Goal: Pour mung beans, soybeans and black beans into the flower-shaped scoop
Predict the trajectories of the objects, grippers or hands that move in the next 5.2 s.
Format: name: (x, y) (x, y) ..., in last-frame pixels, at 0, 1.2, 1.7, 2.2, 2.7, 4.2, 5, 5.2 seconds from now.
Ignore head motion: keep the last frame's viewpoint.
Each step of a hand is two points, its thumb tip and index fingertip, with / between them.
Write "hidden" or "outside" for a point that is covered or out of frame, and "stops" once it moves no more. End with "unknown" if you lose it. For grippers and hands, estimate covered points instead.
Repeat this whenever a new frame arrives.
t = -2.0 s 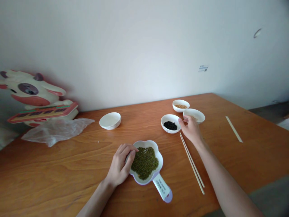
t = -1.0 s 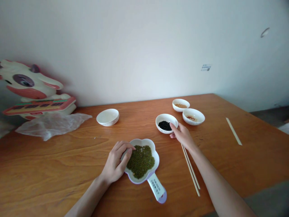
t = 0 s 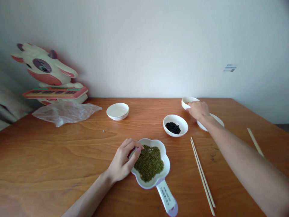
white bowl for soybeans: hidden (134, 134) (141, 138) (144, 142) (137, 137) (143, 143) (145, 146) (146, 147)
left hand: (140, 150)/(143, 150) (125, 139)/(135, 136) (129, 144)/(138, 140) (133, 146)/(139, 145) (124, 133)/(134, 128) (131, 142)/(136, 145) (133, 147)/(140, 139) (134, 148)/(141, 140)

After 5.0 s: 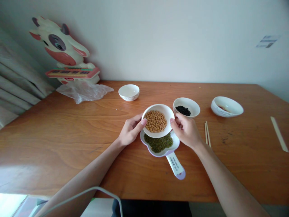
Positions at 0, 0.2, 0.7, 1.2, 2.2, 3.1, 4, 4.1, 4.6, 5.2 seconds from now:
left hand: (146, 121)/(152, 117) (146, 122)/(152, 117) (147, 124)/(153, 117) (148, 128)/(152, 115) (147, 131)/(151, 114) (145, 128)/(149, 111) (145, 126)/(150, 113) (145, 126)/(149, 111) (146, 126)/(148, 109) (146, 127)/(147, 108)
right hand: (170, 121)/(175, 125) (170, 121)/(174, 125) (171, 122)/(175, 125) (171, 124)/(174, 123) (171, 125)/(175, 125) (170, 124)/(172, 123) (170, 121)/(170, 120) (170, 120)/(169, 120) (170, 119)/(168, 111) (172, 118)/(169, 109)

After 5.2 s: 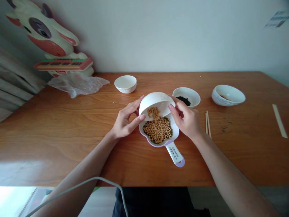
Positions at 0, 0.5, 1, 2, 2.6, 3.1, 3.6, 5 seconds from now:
white bowl for soybeans: (157, 107) (160, 108) (162, 112) (167, 88) (151, 85) (150, 89) (146, 87) (148, 86)
white bowl for black beans: (186, 98) (186, 98) (186, 98) (186, 98) (186, 98) (186, 98) (186, 98) (179, 97)
left hand: (145, 118)/(145, 99) (147, 124)/(148, 101) (146, 126)/(149, 105) (134, 102)/(129, 87) (128, 101)/(128, 90) (129, 104)/(132, 94) (128, 105)/(131, 94) (149, 107)/(150, 105)
right hand: (171, 108)/(168, 99) (175, 110)/(172, 100) (179, 114)/(174, 103) (177, 97)/(176, 100) (156, 86)/(158, 86) (153, 87)/(156, 89) (153, 87)/(155, 85) (186, 102)/(184, 98)

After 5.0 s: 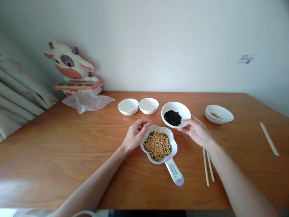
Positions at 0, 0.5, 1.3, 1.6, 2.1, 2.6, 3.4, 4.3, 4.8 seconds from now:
white bowl for black beans: (176, 115) (165, 122) (166, 125) (165, 126) (164, 127) (164, 127) (163, 126) stops
left hand: (150, 124)/(151, 123) (151, 125)/(157, 125) (151, 132)/(156, 128) (151, 133)/(154, 129) (150, 135)/(151, 132) (149, 135)/(149, 132) (149, 134)/(149, 131) stops
right hand: (182, 120)/(180, 116) (173, 127)/(171, 119) (174, 128)/(171, 115) (174, 130)/(175, 112) (174, 131)/(175, 113) (173, 132)/(175, 114) stops

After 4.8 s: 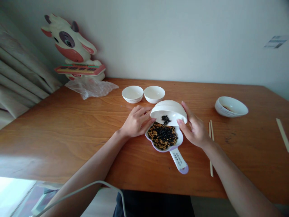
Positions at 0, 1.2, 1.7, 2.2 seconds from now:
white bowl for black beans: (169, 113) (177, 107) hidden hidden
left hand: (154, 121)/(154, 119) (151, 111)/(158, 107) (151, 115)/(154, 109) (151, 116)/(155, 112)
right hand: (178, 122)/(183, 102) (183, 114)/(180, 112) unknown

